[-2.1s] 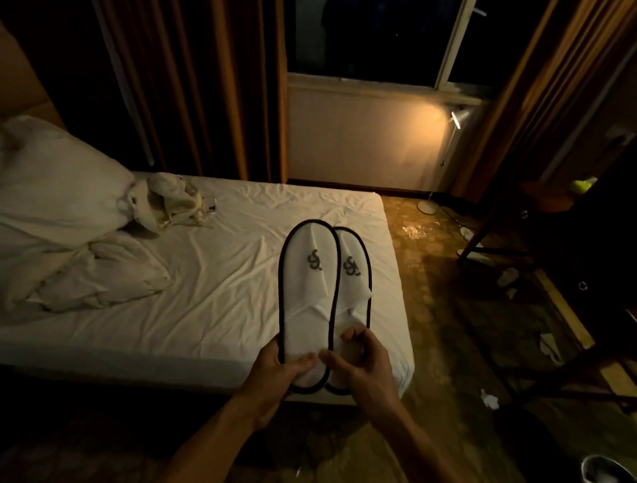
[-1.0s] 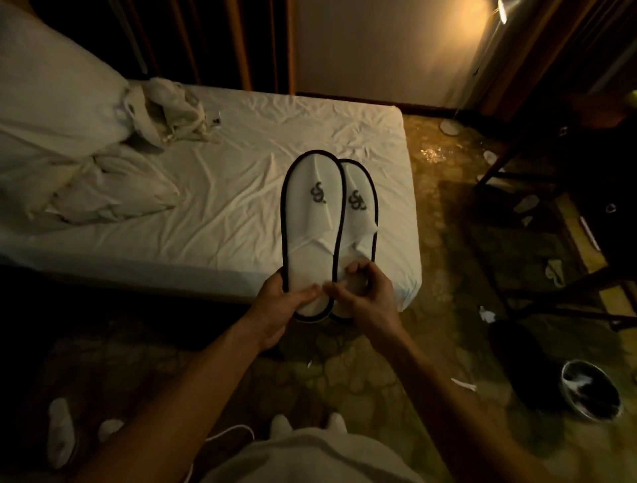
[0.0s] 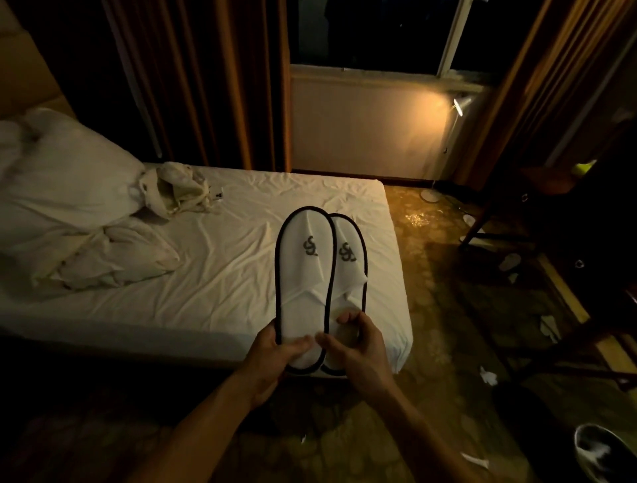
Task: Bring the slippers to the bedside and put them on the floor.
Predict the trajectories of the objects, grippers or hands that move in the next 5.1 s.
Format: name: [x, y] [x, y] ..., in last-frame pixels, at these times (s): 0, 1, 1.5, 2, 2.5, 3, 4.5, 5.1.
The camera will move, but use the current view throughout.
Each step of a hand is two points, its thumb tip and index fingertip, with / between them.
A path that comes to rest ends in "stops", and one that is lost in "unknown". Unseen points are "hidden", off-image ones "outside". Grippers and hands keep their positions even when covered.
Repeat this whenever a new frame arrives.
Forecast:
white slipper with black trim: [305, 289] [285, 415] [279, 452] outside [295, 460] [305, 478] [333, 426] [330, 429]
white slipper with black trim: [347, 289] [313, 421] [310, 459] outside [285, 424] [275, 459] [302, 421] [304, 428]
left hand: [313, 340]/[304, 320] [288, 460]/[284, 440] outside/[279, 477] [251, 464]/[254, 443] [256, 463]/[255, 452] outside [296, 437]/[298, 434] [301, 445]/[291, 438]
right hand: [319, 338]/[337, 322] [292, 459]/[305, 444] outside outside outside/[343, 479] [303, 482]/[311, 468] [328, 437]/[335, 427] [329, 444]/[331, 437]

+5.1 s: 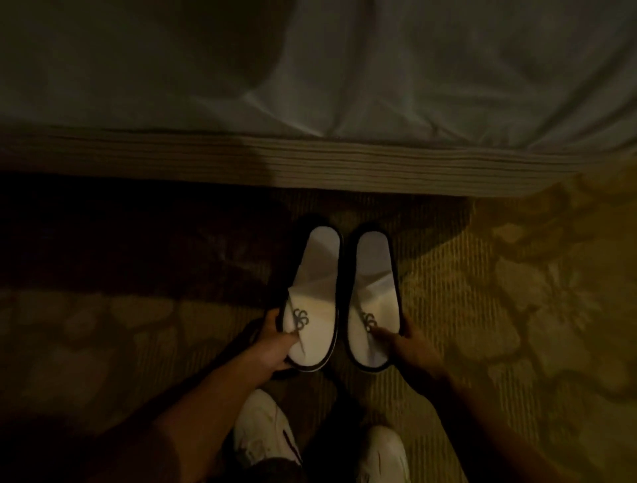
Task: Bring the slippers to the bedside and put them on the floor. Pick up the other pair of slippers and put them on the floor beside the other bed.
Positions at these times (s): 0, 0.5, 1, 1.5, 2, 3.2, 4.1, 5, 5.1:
left hand: [306, 330]/[286, 310] [313, 324]/[292, 316] [311, 323]/[290, 307] outside/[337, 396] unknown
right hand: [371, 327]/[375, 309] [371, 323]/[391, 329] [371, 325]/[400, 328] outside/[534, 420] unknown

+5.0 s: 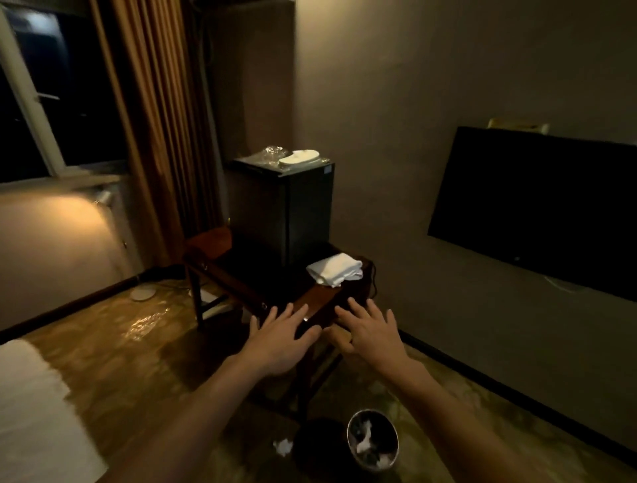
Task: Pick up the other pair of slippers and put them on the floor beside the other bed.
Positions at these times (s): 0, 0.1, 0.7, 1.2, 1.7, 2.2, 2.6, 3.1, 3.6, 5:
all-white slipper with logo: [300, 156] [300, 156] [300, 156] [300, 156] [300, 156] [300, 159] [293, 129] [203, 126] [106, 139] outside
left hand: [319, 323]/[306, 302] [318, 298]/[307, 281] [260, 184]/[256, 178] [259, 154]/[257, 149] [283, 151]/[287, 145] [285, 160]/[284, 159] [276, 128]/[279, 131] [196, 128]/[192, 131] [102, 143]/[101, 146] outside
right hand: [326, 327]/[334, 303] [323, 303]/[330, 284] [262, 184]/[269, 180] [257, 155]/[266, 151] [281, 150]/[293, 148] [286, 157]/[294, 164] [280, 138]/[287, 139] [202, 135]/[207, 133] [111, 148]/[116, 144] outside

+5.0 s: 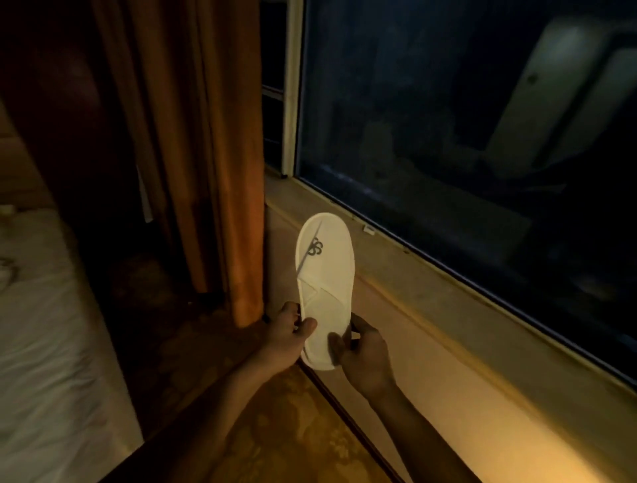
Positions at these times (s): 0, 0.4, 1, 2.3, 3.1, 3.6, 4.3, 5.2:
all-white slipper with logo: [324, 290] [242, 241] [63, 256] [134, 327] [144, 302] [143, 311] [146, 313] [159, 290]
all-white slipper with logo: hidden hidden hidden hidden [137, 285] [136, 290] [132, 285] [137, 272]
left hand: [314, 319]/[312, 312] [242, 264]/[231, 273] [76, 280]/[70, 289] [168, 318]/[158, 336] [179, 297]/[166, 309] [179, 306]/[166, 319] [180, 302]/[171, 315] [155, 269]/[142, 305]

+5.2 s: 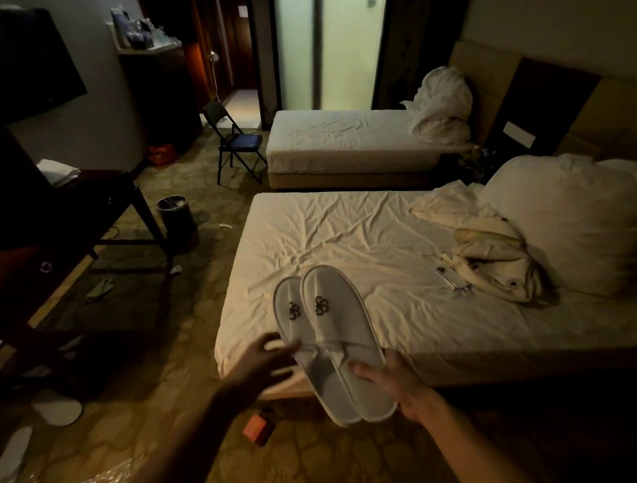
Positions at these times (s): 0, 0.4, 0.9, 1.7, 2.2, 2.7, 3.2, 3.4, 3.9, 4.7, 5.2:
all-white slipper with logo: [307, 357] [325, 387] [351, 322] [364, 348] [356, 356] [364, 353] [391, 392] [378, 410] [323, 426] [325, 454] [323, 455]
all-white slipper with logo: [347, 342] [350, 347] [326, 292] [307, 338] [301, 351] [317, 347] [352, 387] [338, 401] [290, 433] [298, 452] [297, 451]
left hand: [305, 344]/[292, 335] [303, 323]/[301, 308] [303, 328]/[300, 326] [313, 370]/[305, 363] [308, 384]/[301, 379] [327, 374]/[315, 371] [374, 422]/[346, 411] [349, 437]/[326, 418] [288, 452]/[274, 445] [296, 469]/[284, 468] [297, 471]/[282, 466]
right hand: [345, 369]/[355, 351] [369, 369]/[366, 353] [352, 324]/[347, 326] [359, 357]/[371, 340] [352, 366]/[363, 347] [364, 359]/[370, 342] [402, 390]/[388, 396] [392, 417]/[385, 407] [333, 435]/[331, 434] [332, 456]/[335, 459] [329, 461]/[337, 463]

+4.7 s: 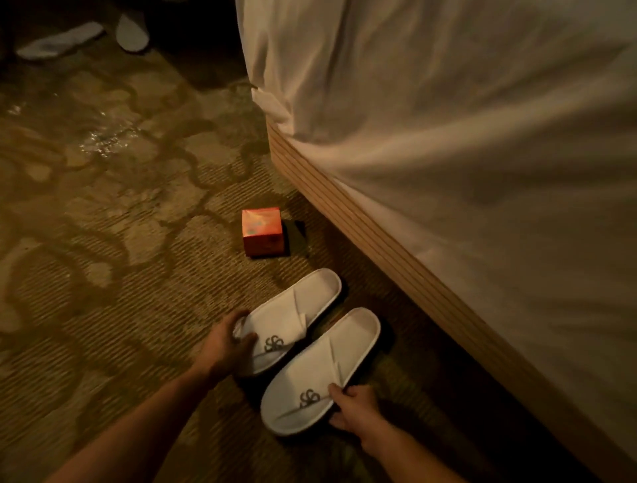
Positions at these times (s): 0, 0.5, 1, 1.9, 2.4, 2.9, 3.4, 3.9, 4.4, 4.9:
left hand: [257, 336]/[248, 313] [256, 340]/[248, 309] [274, 343]/[264, 311] unknown
right hand: [326, 389]/[329, 398] [316, 387]/[324, 408] [320, 378]/[343, 370] unknown

